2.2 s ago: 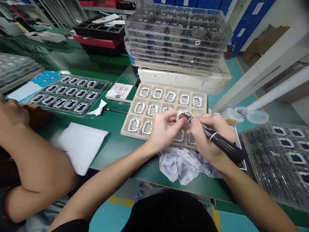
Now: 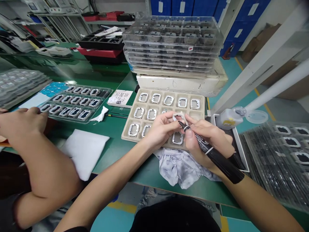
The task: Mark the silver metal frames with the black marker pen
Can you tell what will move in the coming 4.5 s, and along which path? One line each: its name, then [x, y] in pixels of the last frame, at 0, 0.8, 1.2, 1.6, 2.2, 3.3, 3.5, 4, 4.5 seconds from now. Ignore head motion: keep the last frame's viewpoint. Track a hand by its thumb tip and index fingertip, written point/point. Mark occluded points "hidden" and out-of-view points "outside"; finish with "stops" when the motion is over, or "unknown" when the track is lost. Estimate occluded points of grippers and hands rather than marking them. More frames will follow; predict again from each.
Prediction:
black marker pen: [212, 153] [245, 134] [239, 129] [242, 130] [231, 132] [210, 140] [213, 139] [217, 138] [213, 139]
silver metal frame: [179, 119] [183, 121] [201, 120] [197, 125] [195, 124] hidden hidden hidden hidden
silver metal frame: [143, 97] [143, 97] [143, 97] [143, 97] [143, 95] [169, 119] [172, 120] [167, 117] [169, 119]
left hand: [186, 123]/[181, 122] [185, 121]/[183, 118] [193, 116]/[195, 109] [196, 112]/[189, 113] [146, 96]/[144, 93] [179, 124]/[173, 112] [179, 123]/[172, 110] [178, 121]/[172, 112] [180, 120]/[179, 119]
right hand: [184, 133]/[186, 133] [223, 109]/[226, 115] [220, 107]/[225, 112] [222, 105]/[226, 112] [211, 110]/[214, 115] [188, 125]/[191, 122] [190, 123]/[194, 121] [193, 121]/[197, 120] [191, 123]/[194, 121]

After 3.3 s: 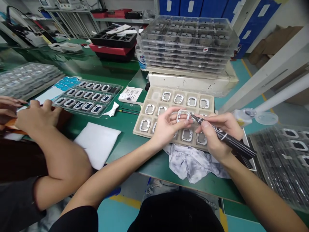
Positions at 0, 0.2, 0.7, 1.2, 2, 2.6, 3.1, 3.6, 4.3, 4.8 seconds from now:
black marker pen: [224, 137] [227, 136] [230, 135] [227, 136] [215, 140] [214, 139] [215, 140] [216, 140] [213, 144] [213, 142]
left hand: [192, 121]/[185, 111] [192, 121]/[184, 108] [192, 119]/[185, 110] [193, 118]/[190, 117] [196, 122]/[191, 125] [196, 121]/[191, 126] [195, 121]/[193, 125] [195, 120]/[195, 124] [189, 123]/[187, 130] [190, 122]/[190, 128]
right hand: [202, 122]/[205, 120] [204, 120]/[208, 119] [207, 119]/[211, 118] [205, 121]/[208, 119] [194, 126]/[197, 127] [195, 125]/[196, 126] [195, 126]/[196, 126] [195, 125]/[197, 125] [192, 129]/[195, 130] [194, 126]/[196, 130]

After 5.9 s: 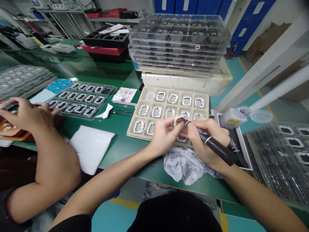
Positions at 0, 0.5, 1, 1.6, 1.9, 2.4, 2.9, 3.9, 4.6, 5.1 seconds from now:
black marker pen: [209, 140] [220, 141] [215, 139] [213, 138] [213, 137] [215, 137] [217, 140] [221, 137] [216, 137] [216, 136]
silver metal frame: [180, 121] [160, 97] [149, 92] hidden hidden hidden [148, 96] stops
silver metal frame: [160, 97] [160, 97] [160, 97] [160, 97] [161, 97] [147, 90] [181, 111] [175, 110] [185, 114] [186, 114]
left hand: [190, 122]/[186, 128] [167, 100]/[164, 98] [150, 91]/[146, 92] [169, 99]/[164, 100] [165, 99]/[161, 99] [163, 89]/[154, 92] [193, 114]/[190, 111] [192, 106]/[184, 110] [197, 117]/[196, 117] [191, 115]/[193, 119]
right hand: [189, 125]/[192, 129] [198, 123]/[199, 123] [194, 122]/[195, 124] [193, 122]/[195, 123] [193, 122]/[196, 122] [194, 122]/[198, 122] [197, 123]/[200, 120] [202, 122]/[207, 118] [196, 121]/[198, 121] [196, 121]/[199, 120]

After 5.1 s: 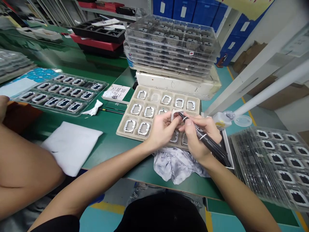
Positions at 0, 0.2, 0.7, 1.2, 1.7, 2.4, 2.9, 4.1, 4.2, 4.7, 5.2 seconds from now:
black marker pen: [204, 137] [204, 136] [203, 136] [198, 138] [197, 138] [215, 139] [229, 128] [267, 212] [288, 219] [240, 191] outside
silver metal frame: [177, 115] [177, 114] [177, 115] [177, 117] [177, 116] [178, 117] [177, 117] [194, 146] [192, 143] [195, 147] [203, 181]
stained white cloth: [177, 164] [177, 164] [177, 164] [177, 164] [177, 164] [177, 164] [177, 164] [196, 174] [198, 178] [192, 177] [220, 203]
left hand: [182, 116]/[184, 120] [182, 116]/[184, 120] [181, 116]/[182, 122] [180, 118]/[176, 127] [179, 118]/[177, 126] [187, 117]/[187, 120] [187, 116]/[185, 118] [204, 152]/[196, 151] [204, 148]/[196, 146] [206, 154]/[201, 148] [211, 190]/[210, 189]
right hand: [187, 122]/[189, 121] [186, 122]/[188, 120] [186, 121]/[188, 120] [184, 123]/[184, 124] [182, 123]/[182, 123] [195, 120]/[197, 123] [223, 110]/[217, 107] [230, 176]/[249, 183] [242, 174]/[265, 182] [212, 175]/[219, 171] [221, 220]/[245, 229]

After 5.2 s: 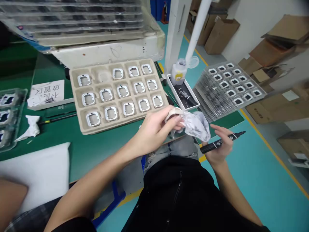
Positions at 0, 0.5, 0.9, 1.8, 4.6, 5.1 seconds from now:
black marker pen: [222, 142] [215, 124] [221, 115] [224, 103] hidden [214, 83]
silver metal frame: [174, 116] [203, 175] [181, 117] [181, 109] [146, 112] [174, 107]
stained white cloth: [195, 126] [192, 128] [213, 124] [211, 117] hidden [196, 95]
left hand: [182, 118]/[184, 120] [203, 180]/[222, 173] [190, 117]/[188, 117] [186, 110]/[188, 110] [151, 110]/[155, 111] [180, 111]/[184, 103]
right hand: [202, 138]/[214, 132] [198, 129]/[200, 123] [204, 115]/[210, 111] [205, 113]/[212, 102] unknown

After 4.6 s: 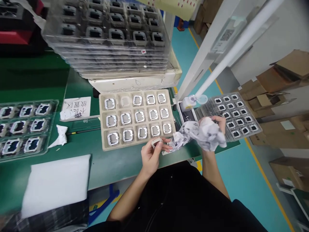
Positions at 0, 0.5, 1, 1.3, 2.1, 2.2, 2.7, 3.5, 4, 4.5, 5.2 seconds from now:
black marker pen: hidden [214, 137] [218, 134] [212, 138] [203, 142] [201, 142] [207, 137] [196, 143] [211, 135] [202, 140] [192, 147]
silver metal frame: [157, 142] [180, 148] [185, 148] [180, 137] [181, 138] [181, 136] [176, 136] [177, 138] [174, 138] [171, 138] [166, 140]
stained white cloth: hidden [197, 146] [209, 150] [205, 152] [202, 154] [199, 155] [206, 152] [190, 153] [204, 150] [196, 148] [188, 146]
left hand: [161, 143]/[164, 141] [184, 152]/[189, 147] [189, 151]/[194, 148] [185, 139]/[187, 138] [184, 140]/[188, 139] [184, 138]/[185, 140] [184, 135]/[184, 138] [178, 141]/[183, 137] [181, 138]/[182, 141] [179, 137]/[181, 140] [173, 137]/[175, 139]

